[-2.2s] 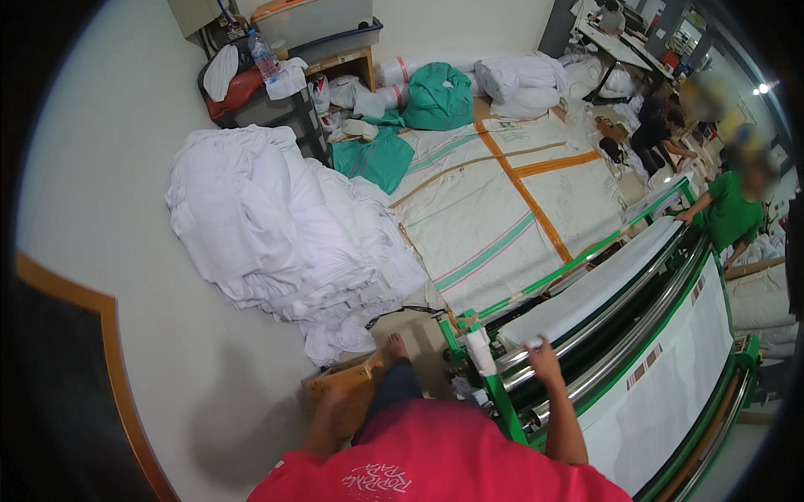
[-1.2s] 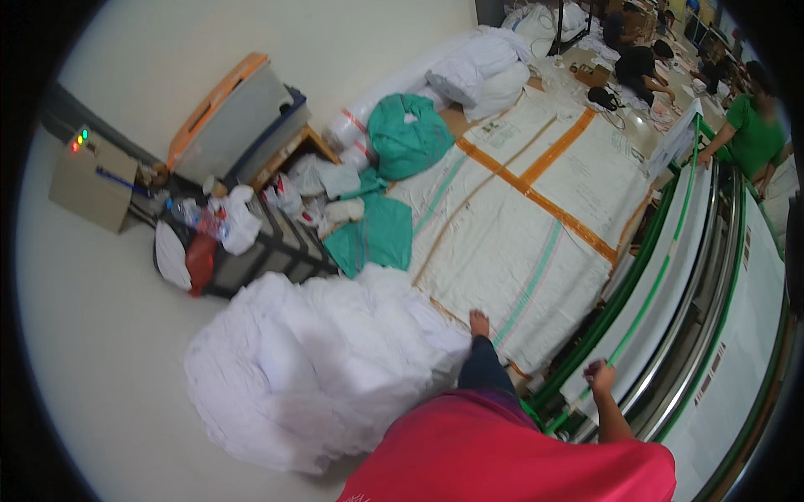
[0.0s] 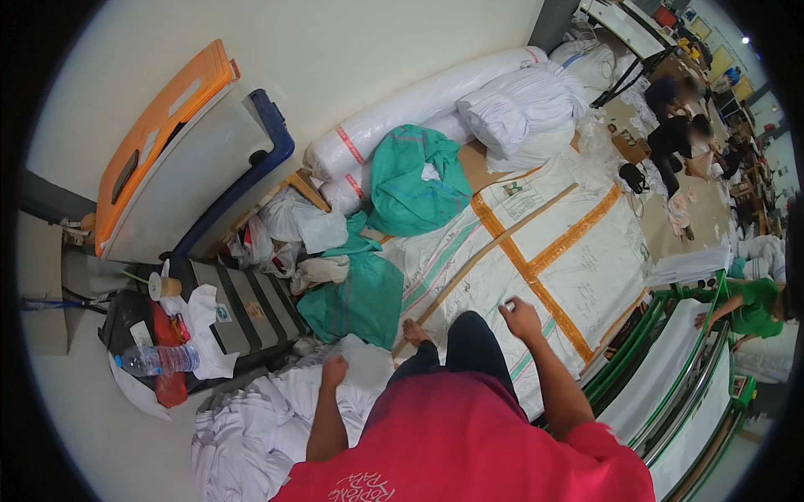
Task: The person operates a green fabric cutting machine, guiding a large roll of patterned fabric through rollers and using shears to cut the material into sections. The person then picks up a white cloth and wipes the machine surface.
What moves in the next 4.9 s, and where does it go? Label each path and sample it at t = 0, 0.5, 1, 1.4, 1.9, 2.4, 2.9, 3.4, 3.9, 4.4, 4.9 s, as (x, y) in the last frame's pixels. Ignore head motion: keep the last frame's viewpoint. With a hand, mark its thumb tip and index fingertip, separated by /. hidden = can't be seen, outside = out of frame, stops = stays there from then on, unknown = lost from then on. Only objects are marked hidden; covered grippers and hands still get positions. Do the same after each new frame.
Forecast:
white cloth: (430, 172) (430, 172) (423, 179) (425, 156) (395, 46) (393, 82) (560, 299) (613, 358) (624, 393) (596, 315) (577, 300)
left hand: (345, 364)/(343, 365) (354, 381)/(355, 383) (395, 373)/(399, 372) (377, 251)/(378, 249) (397, 123)/(401, 125) (299, 29)/(312, 34) (463, 257)/(474, 254) (592, 227)/(597, 231) (625, 261)/(619, 274) (606, 271)/(608, 269) (579, 293)/(579, 292)
right hand: (499, 309)/(508, 306) (438, 204)/(443, 204) (425, 181)/(427, 182) (410, 194)/(415, 201) (363, 98)/(364, 87) (398, 144)/(407, 126) (580, 387)/(593, 371) (577, 480)/(577, 479) (565, 495)/(568, 499) (571, 347)/(591, 356) (568, 303)/(558, 307)

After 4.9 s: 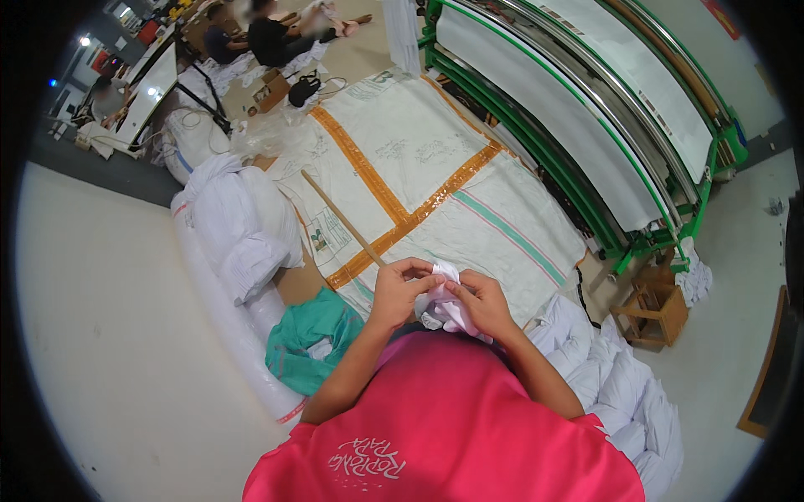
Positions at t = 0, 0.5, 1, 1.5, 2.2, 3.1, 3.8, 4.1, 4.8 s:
white cloth: (448, 301) (493, 268) (607, 247) (682, 300) (709, 338) (745, 308) (736, 252) (712, 269) (739, 240)
left hand: (439, 276)/(437, 269) (404, 197)/(402, 188) (366, 7)/(359, 2) (630, 37)/(622, 29) (593, 251)/(580, 250) (660, 294)/(652, 293) (758, 248)/(753, 250) (769, 253)/(764, 259) (763, 188)/(762, 193)
right hand: (450, 285)/(452, 290) (568, 292)/(562, 290) (685, 349)/(685, 343) (729, 401)/(731, 396) unknown

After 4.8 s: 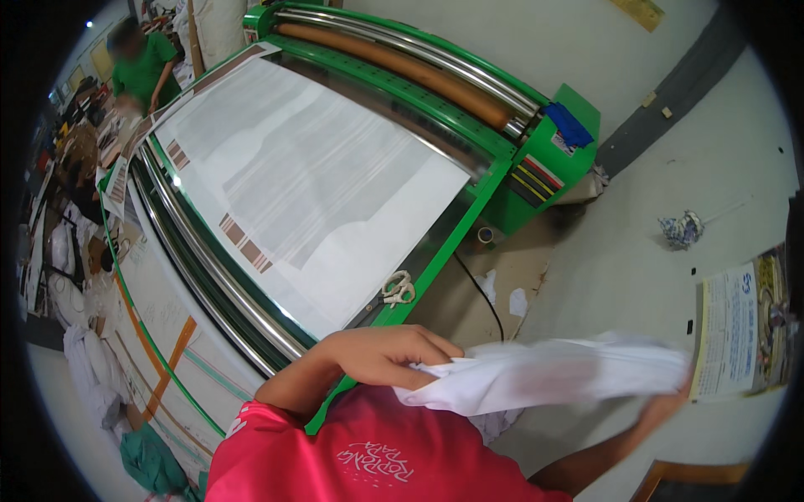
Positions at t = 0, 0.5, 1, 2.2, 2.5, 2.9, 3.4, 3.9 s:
white cloth: (540, 374) (509, 370) (535, 311) (537, 201) stops
yellow cloth: hidden hidden (531, 64) (503, 63) (492, 71) (493, 70) (499, 40) (517, 22)
left hand: (435, 393)/(452, 394) (475, 280)/(468, 293) (489, 215)/(497, 227) (430, 246)/(413, 237) (439, 240)/(412, 227) (446, 214)/(420, 205) (451, 168)/(429, 156) (490, 94)/(472, 82)
right hand: (664, 370)/(669, 357) (662, 282)/(663, 258) (522, 247)/(514, 235) (524, 82)/(528, 84) (523, 102)/(526, 100) (531, 100)/(531, 98) (505, 27)/(505, 28) outside

